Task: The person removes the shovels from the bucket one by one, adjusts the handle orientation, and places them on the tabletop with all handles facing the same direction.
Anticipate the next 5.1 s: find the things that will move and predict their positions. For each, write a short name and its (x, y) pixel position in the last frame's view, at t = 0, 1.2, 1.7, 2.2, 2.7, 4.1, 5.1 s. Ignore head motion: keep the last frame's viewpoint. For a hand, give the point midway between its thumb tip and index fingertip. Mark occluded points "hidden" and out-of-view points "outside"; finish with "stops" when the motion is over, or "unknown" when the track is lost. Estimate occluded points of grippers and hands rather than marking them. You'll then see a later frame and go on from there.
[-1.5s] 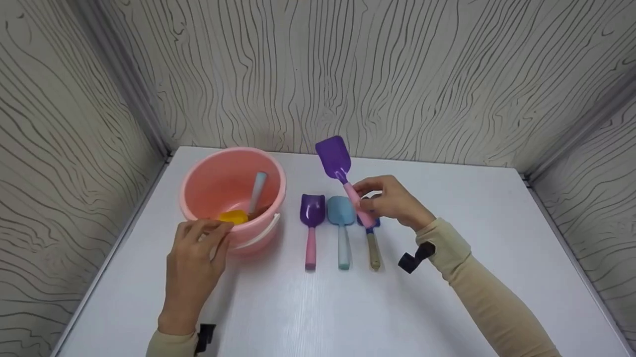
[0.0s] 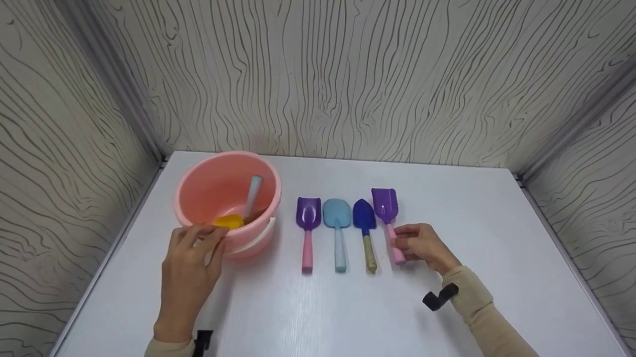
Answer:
light blue pointed shovel: (250, 202) (250, 202) (250, 202) (250, 202) (250, 202) hidden (267, 175)
right hand: (400, 246) (403, 250) (405, 248) (374, 206) (290, 174) unknown

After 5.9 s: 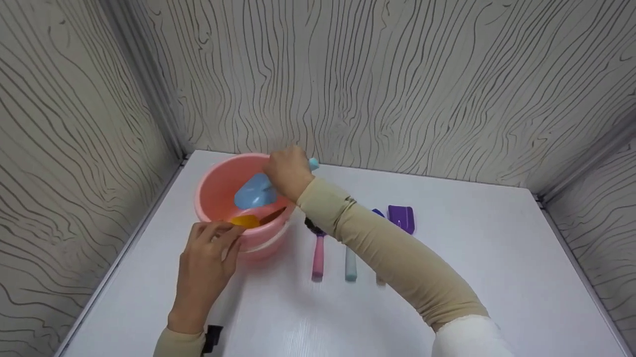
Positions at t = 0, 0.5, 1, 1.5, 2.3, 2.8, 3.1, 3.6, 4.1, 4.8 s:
light blue pointed shovel: (270, 184) (301, 177) (346, 193) (381, 203) (425, 229) (436, 238) stops
right hand: (293, 184) (327, 190) (364, 214) (393, 226) (433, 250) (445, 259) (446, 261) (446, 262) (445, 259) (363, 199)

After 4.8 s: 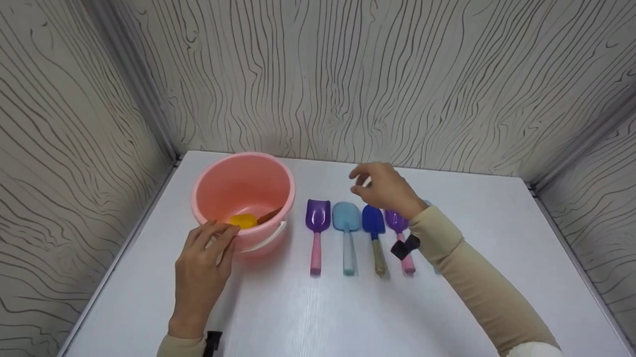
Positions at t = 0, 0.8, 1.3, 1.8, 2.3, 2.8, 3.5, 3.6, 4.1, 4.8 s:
yellow shovel with wooden handle: (256, 220) (256, 220) (256, 220) (245, 222) (248, 219) (249, 210) (267, 187) (274, 187) (319, 179) (384, 179)
right hand: (358, 193) (267, 222) (271, 229) (266, 229) (257, 233) (258, 220) (279, 205) (286, 204) (330, 199) (394, 198)

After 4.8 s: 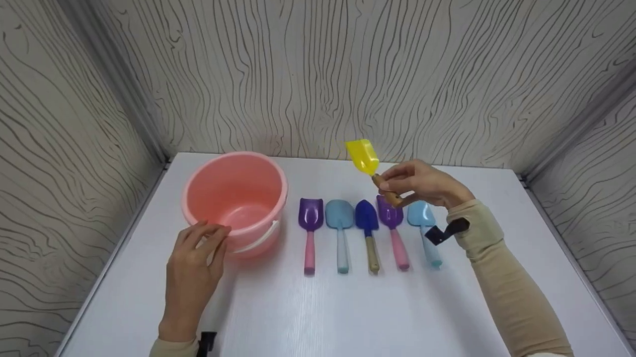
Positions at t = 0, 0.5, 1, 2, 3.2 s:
yellow shovel with wooden handle: (375, 176) (412, 191) (432, 208) (453, 227) (454, 229)
right hand: (386, 195) (423, 208) (443, 225) (462, 243) (465, 244)

